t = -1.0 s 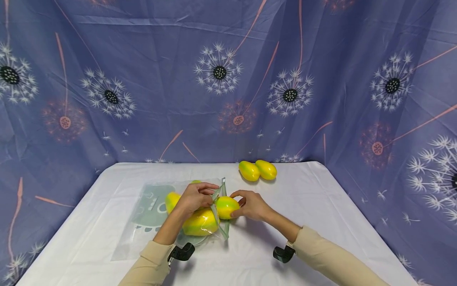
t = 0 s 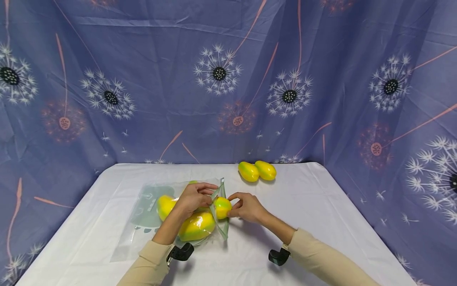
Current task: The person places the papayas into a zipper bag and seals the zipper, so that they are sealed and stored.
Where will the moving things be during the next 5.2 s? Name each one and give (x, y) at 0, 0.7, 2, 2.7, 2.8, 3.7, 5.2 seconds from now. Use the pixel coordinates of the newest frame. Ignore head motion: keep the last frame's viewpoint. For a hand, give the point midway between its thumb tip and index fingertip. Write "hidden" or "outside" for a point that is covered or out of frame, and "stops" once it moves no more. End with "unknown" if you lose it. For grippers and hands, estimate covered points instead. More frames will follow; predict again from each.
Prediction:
yellow-green papaya: (219, 208) (209, 211) stops
yellow-green papaya: (248, 172) (248, 172) (248, 171) (248, 170) (248, 171) (247, 172) (242, 196)
right hand: (227, 210) (218, 213) (253, 173) (251, 173) (252, 173) (251, 174) (250, 195)

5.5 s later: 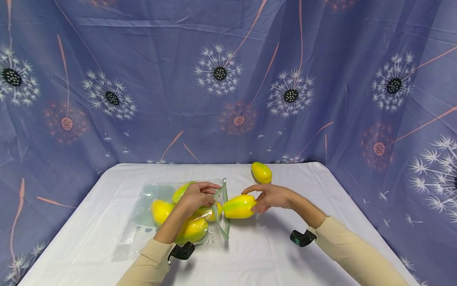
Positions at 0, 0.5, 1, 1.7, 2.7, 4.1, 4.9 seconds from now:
yellow-green papaya: (239, 207) (236, 215) (230, 213) (221, 214) (217, 213) (210, 213) (210, 213)
right hand: (248, 204) (244, 212) (238, 211) (227, 212) (227, 213) (219, 212) (255, 177)

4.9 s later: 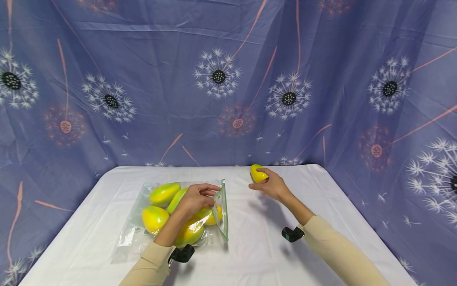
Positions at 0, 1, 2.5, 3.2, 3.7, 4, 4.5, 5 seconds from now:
yellow-green papaya: (259, 174) (260, 173) (260, 174) (252, 176) (249, 182) (247, 191) (244, 203) (242, 215)
right hand: (254, 179) (266, 174) (264, 175) (257, 177) (254, 183) (253, 192) (248, 204) (247, 215)

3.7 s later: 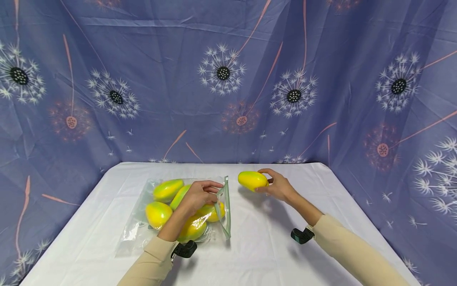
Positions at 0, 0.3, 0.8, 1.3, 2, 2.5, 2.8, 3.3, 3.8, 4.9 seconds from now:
yellow-green papaya: (253, 180) (251, 189) (247, 201) (245, 213) (241, 213) (236, 209) (229, 211) (225, 209) (225, 211) (218, 210)
right hand: (257, 181) (256, 190) (252, 201) (251, 212) (247, 214) (240, 212) (233, 212) (227, 210) (232, 212) (226, 212)

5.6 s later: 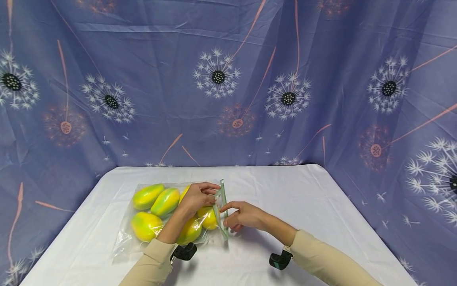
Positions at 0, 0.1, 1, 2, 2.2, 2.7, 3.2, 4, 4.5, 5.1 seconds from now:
left hand: (218, 195) (218, 195) (219, 195) (224, 195) (224, 187) (222, 174) (220, 177) stops
right hand: (221, 220) (221, 221) (225, 220) (234, 214) (234, 213) (234, 206) (233, 203) (229, 185) (224, 183) (220, 183)

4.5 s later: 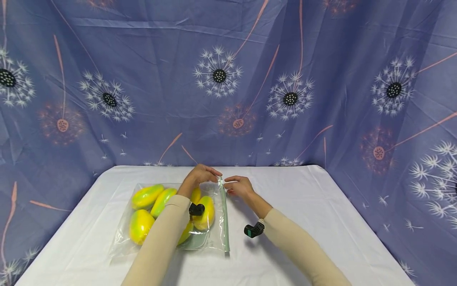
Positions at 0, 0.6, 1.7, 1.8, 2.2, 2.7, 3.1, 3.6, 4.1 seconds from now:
left hand: (219, 179) (218, 180) (218, 177) (218, 177) (217, 175) (214, 172) (214, 171) stops
right hand: (224, 184) (220, 183) (221, 187) (221, 189) (222, 198) (223, 217) (227, 230) (231, 244) (231, 243)

